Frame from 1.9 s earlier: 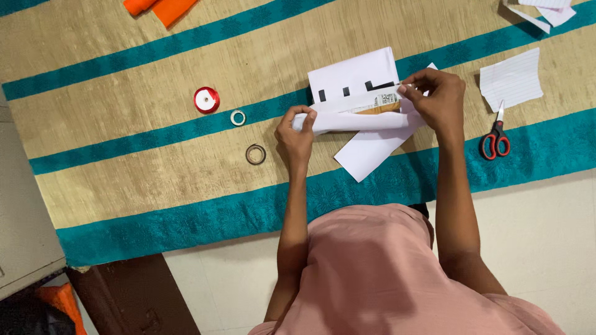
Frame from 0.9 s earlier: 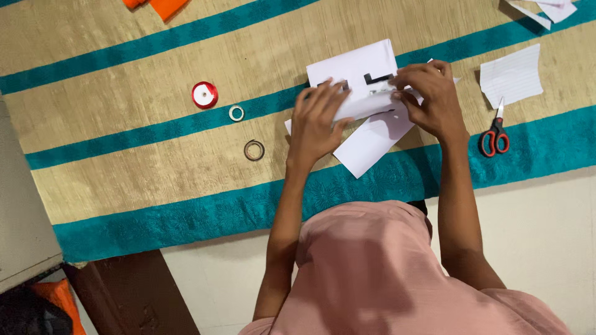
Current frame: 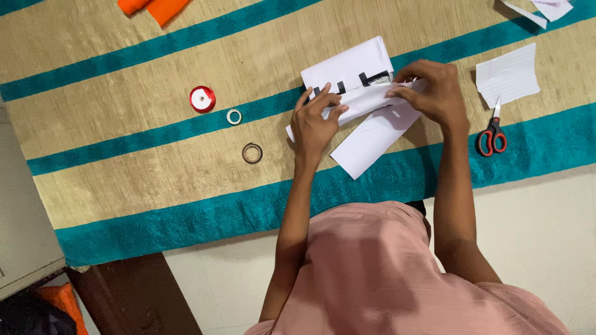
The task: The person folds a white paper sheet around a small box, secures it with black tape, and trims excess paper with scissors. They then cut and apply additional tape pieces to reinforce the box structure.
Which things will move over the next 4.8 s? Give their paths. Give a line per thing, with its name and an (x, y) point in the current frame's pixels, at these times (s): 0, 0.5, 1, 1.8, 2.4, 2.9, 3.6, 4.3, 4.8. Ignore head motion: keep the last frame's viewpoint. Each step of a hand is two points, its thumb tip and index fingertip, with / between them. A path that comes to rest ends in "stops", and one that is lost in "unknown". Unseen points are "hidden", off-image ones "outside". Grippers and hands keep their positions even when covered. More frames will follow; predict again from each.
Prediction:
box wrapped in white paper: (349, 80) (356, 74) (360, 67) (351, 69) (350, 77) (355, 79) (352, 78) (345, 79) (347, 78)
left hand: (345, 104)/(339, 105) (341, 100)/(336, 97) (381, 102)/(365, 23) (364, 120)/(302, 59) (363, 126)/(309, 68) (357, 126)/(341, 48) (343, 129)/(355, 48) (389, 96)/(399, 70) (392, 81)/(388, 78)
right hand: (390, 93)/(399, 82) (399, 58)/(403, 57) (393, 44)/(406, 31) (399, 80)/(398, 52) (388, 70)/(386, 69) (391, 65)/(380, 55) (393, 63)/(377, 65) (384, 61)/(378, 60) (392, 65)/(386, 60)

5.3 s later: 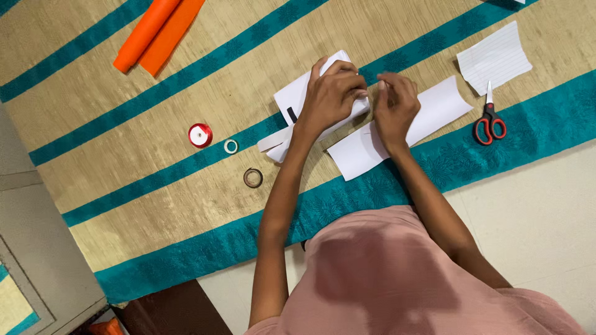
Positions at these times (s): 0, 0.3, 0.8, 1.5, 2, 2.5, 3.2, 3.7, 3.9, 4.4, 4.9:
box wrapped in white paper: (321, 95) (319, 97) (322, 103) (326, 102) (327, 98) (319, 98) (298, 80) (304, 70) (300, 74) (315, 86) (317, 94)
narrow white paper strip: (273, 141) (273, 141) (283, 140) (305, 160) stops
left hand: (365, 92)/(361, 90) (363, 91)/(362, 86) (294, 152)/(274, 131) (334, 104)/(315, 64) (332, 89)/(327, 68) (316, 108)/(315, 61) (299, 118)/(260, 60) (301, 115)/(251, 68) (300, 117)/(255, 73) (308, 126)/(273, 85) (313, 131)/(276, 84)
right hand: (381, 84)/(381, 77) (365, 99)/(367, 97) (367, 105)/(370, 100) (351, 124)/(370, 80) (358, 114)/(371, 94) (356, 113)/(392, 70) (350, 101)/(356, 1) (368, 76)/(343, 70) (367, 78)/(336, 75) (359, 103)/(338, 115) (372, 111)/(375, 81)

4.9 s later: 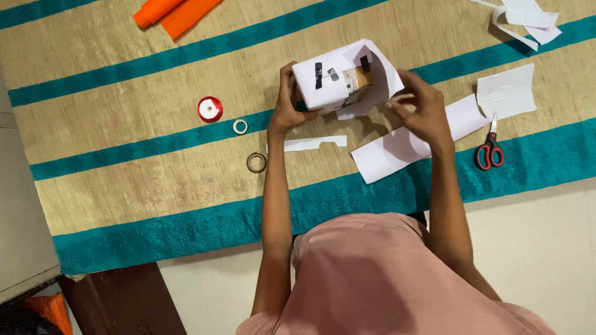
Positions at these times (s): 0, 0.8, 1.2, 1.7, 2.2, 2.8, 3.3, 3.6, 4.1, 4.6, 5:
box wrapped in white paper: (337, 79) (339, 80) (336, 81) (335, 82) (332, 84) (329, 101) (334, 95) (336, 97) (343, 74) (341, 80) (334, 84)
left hand: (325, 115)/(299, 62) (322, 112)/(310, 52) (325, 113)/(326, 47) (327, 114)/(338, 53) (324, 114)/(344, 61) (328, 119)/(328, 71) (350, 112)/(342, 54) (347, 113)/(338, 55) (329, 119)/(295, 55) (334, 111)/(307, 80) (325, 114)/(309, 98)
right hand: (387, 105)/(395, 77) (387, 95)/(376, 58) (352, 107)/(344, 70) (363, 107)/(337, 85) (380, 84)/(380, 58) (340, 123)/(363, 75) (349, 122)/(358, 81) (360, 121)/(363, 81) (368, 119)/(397, 54) (374, 99)/(354, 49) (358, 102)/(319, 74)

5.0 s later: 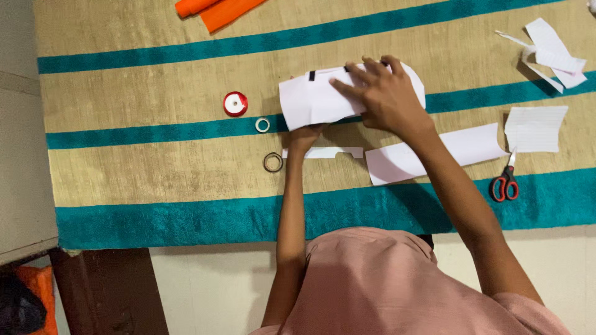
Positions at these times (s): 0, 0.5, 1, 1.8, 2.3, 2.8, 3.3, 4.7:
box wrapped in white paper: (346, 94) (360, 87) stops
black tape roll: (273, 162) (273, 162) (296, 166) (334, 173) (341, 179) (354, 170) (361, 161) (342, 147)
left hand: (334, 122)/(320, 105) (333, 96)/(338, 61) (275, 137)/(262, 116) (332, 183)/(330, 165) (326, 175)/(328, 172) (332, 172)/(341, 163) (346, 167)/(354, 161) (348, 140)/(350, 141)
right hand: (369, 113)/(335, 81) (365, 115)/(346, 92) (339, 174)/(329, 162) (337, 173)/(335, 163) (346, 174)/(338, 173) (361, 168)/(358, 171) (365, 170)/(366, 165) (486, 184)/(505, 187)

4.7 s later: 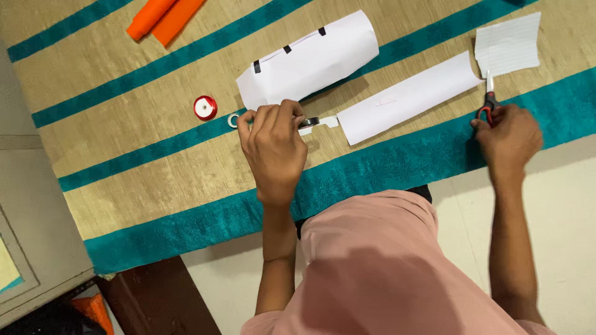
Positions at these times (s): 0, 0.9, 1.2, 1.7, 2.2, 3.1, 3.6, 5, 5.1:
black tape roll: (309, 123) (302, 107) (308, 119) (303, 127) (315, 126) stops
red and black scissors: (489, 104) (426, 129) (344, 117) (321, 124) (328, 161) (336, 159) stops
strip of black tape: hidden hidden hidden hidden (256, 115) (296, 95) (293, 40) stops
left hand: (297, 114)/(297, 114) (286, 107)/(283, 106) (281, 125)/(287, 114) (273, 130)/(279, 123) (253, 120)/(237, 116) (277, 101)/(273, 96) (272, 54)/(271, 55) (277, 47)/(272, 60) (276, 48)/(269, 62)
right hand: (475, 123)/(495, 121) (433, 150)/(431, 120) (362, 140)/(357, 97) (338, 137)/(328, 112) (336, 166)/(327, 156) (319, 90)/(318, 81) (311, 26)/outside (316, 25)/(344, 16) (315, 25)/(342, 17)

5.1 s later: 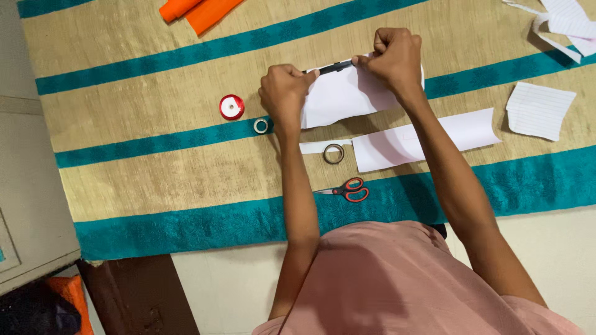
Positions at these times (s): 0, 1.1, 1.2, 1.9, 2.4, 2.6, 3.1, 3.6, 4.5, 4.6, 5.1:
box wrapped in white paper: (349, 91) (349, 91) (349, 91) (360, 108) (357, 102) (348, 86) (336, 36) (336, 29) (328, 46) (335, 58) (363, 78)
strip of black tape: (333, 68) (342, 69) (339, 76) (340, 79) (337, 72) (331, 51) hidden hidden hidden hidden hidden
left hand: (315, 73)/(306, 85) (327, 80)/(300, 56) (327, 77)/(303, 59) (314, 102)/(311, 86) (318, 116)/(322, 90) (316, 93)/(321, 71) (293, 16)/(301, 3) (299, 25)/outside (320, 66)/(285, 53) (333, 72)/(295, 53) (373, 110)/(353, 79)
right hand: (357, 57)/(388, 57) (365, 65)/(375, 60) (355, 64)/(377, 66) (370, 121)/(364, 94) (368, 104)/(361, 80) (364, 85)/(357, 55) (356, 8)/outside (360, 4)/outside (343, 85)/(360, 51) (345, 104)/(357, 74) (390, 18)/outside

